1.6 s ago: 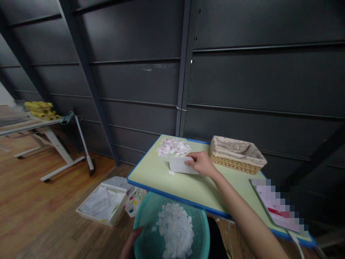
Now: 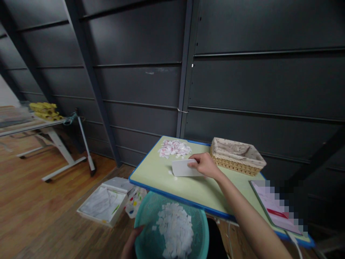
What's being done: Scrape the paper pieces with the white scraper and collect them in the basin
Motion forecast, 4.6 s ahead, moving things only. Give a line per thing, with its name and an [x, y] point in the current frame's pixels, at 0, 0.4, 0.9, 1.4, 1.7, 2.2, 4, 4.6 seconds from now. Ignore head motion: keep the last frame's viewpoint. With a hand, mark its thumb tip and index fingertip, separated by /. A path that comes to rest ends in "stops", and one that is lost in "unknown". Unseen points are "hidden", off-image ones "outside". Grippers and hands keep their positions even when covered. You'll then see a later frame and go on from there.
white plastic scraper: [185, 168] [189, 175] [191, 190] [190, 181] [187, 187] [180, 184] [180, 184] [190, 151]
right hand: [191, 163]/[189, 166] [196, 171]/[194, 172] [201, 188]/[199, 190] [200, 186]/[196, 186] [198, 191]/[193, 191] [195, 200]/[183, 191] [192, 184]/[189, 187] [196, 149]/[193, 145]

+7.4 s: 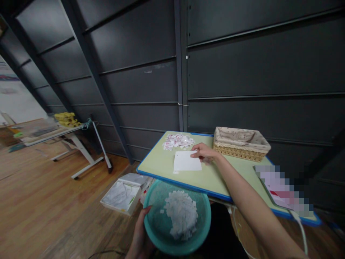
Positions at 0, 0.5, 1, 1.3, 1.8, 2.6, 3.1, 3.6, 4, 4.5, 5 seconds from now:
white plastic scraper: [187, 161] [193, 141] [190, 145] [186, 143] [187, 144] [185, 147] [188, 151] [188, 153] [182, 163] [193, 154] [184, 164]
left hand: [156, 207]/[160, 204] [155, 207]/[160, 204] [156, 209]/[158, 209] [155, 209]/[158, 209] [156, 210]/[158, 211] [156, 208]/[158, 211] [156, 208]/[159, 208] [157, 209]/[159, 207] [154, 208]/[157, 201] stops
right hand: [191, 158]/[192, 156] [198, 138]/[197, 137] [197, 143]/[194, 140] [194, 143]/[191, 139] [194, 144]/[190, 140] [192, 144]/[189, 141] [193, 145]/[190, 145] [192, 146]/[189, 144] [184, 155]/[182, 157] [196, 146]/[193, 146] [186, 155]/[184, 154]

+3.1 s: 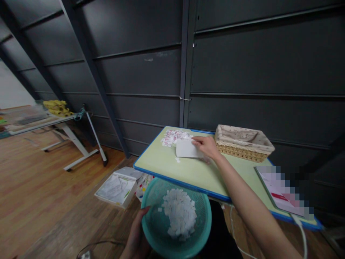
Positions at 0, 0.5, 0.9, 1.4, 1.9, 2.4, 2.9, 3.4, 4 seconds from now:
white plastic scraper: [188, 148] [188, 150] [182, 161] [193, 152] [184, 161] [195, 137] [187, 141] stops
left hand: [153, 207]/[156, 206] [154, 207]/[156, 205] [151, 206]/[154, 199] [152, 206]/[156, 201] [150, 205]/[155, 201] [152, 207]/[155, 204] [152, 208]/[153, 209] [153, 208]/[154, 208] [154, 208]/[157, 203]
right hand: [194, 142]/[190, 142] [193, 143]/[189, 141] [184, 152]/[182, 154] [197, 143]/[194, 144] [187, 152]/[184, 152] [202, 134]/[203, 134] [193, 141]/[193, 139] [192, 141]/[192, 139] [195, 139]/[195, 138]

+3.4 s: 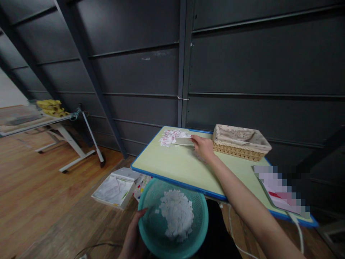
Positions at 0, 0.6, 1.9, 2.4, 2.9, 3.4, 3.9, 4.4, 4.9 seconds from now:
white plastic scraper: [185, 142] [186, 142] [183, 143] [183, 144] [182, 160] [182, 161] [186, 153] [184, 161] [183, 159]
left hand: [151, 210]/[153, 209] [152, 209]/[155, 204] [152, 210]/[156, 206] [151, 209]/[155, 205] [151, 207]/[153, 204] [151, 207]/[154, 204] [151, 207]/[154, 206] [152, 207]/[155, 201] [151, 206]/[154, 203]
right hand: [191, 141]/[190, 139] [193, 139]/[193, 138] [189, 140]/[189, 139] [189, 141]/[188, 140] [184, 150]/[185, 152] [183, 152]/[186, 154] [190, 145]/[191, 147] [185, 152]/[186, 154] [184, 149]/[184, 150]

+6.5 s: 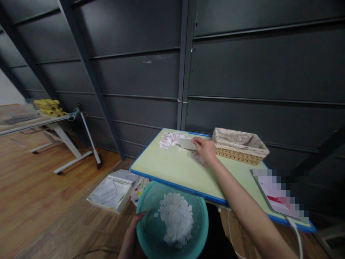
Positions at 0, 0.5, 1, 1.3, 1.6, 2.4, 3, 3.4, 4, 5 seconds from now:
white plastic scraper: [188, 144] [183, 145] [185, 148] [185, 148] [185, 147] [185, 147] [184, 150] [182, 151] [180, 154] [187, 142]
right hand: [193, 141]/[193, 139] [189, 143]/[187, 141] [191, 142]/[189, 140] [191, 142]/[189, 140] [191, 141]/[190, 140] [191, 141]/[189, 141] [188, 143]/[187, 142] [186, 145]/[186, 144] [184, 148]/[184, 146] [193, 138]/[194, 140]

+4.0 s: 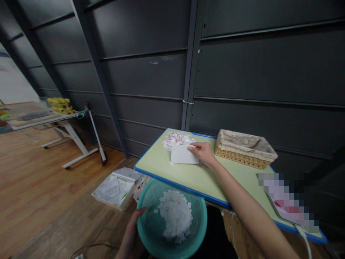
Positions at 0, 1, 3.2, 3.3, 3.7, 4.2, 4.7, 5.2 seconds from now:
white plastic scraper: [184, 155] [191, 143] [185, 147] [185, 149] [191, 146] [191, 147] [194, 148] [191, 148]
teal plastic basin: [172, 217] [173, 219] [174, 218] [175, 219] [176, 222] stops
right hand: [188, 148]/[188, 146] [198, 138]/[199, 141] [190, 141]/[190, 145] [191, 141]/[192, 145] [196, 138]/[197, 142] [196, 139]/[197, 143] [199, 139]/[201, 145] [197, 139]/[200, 146]

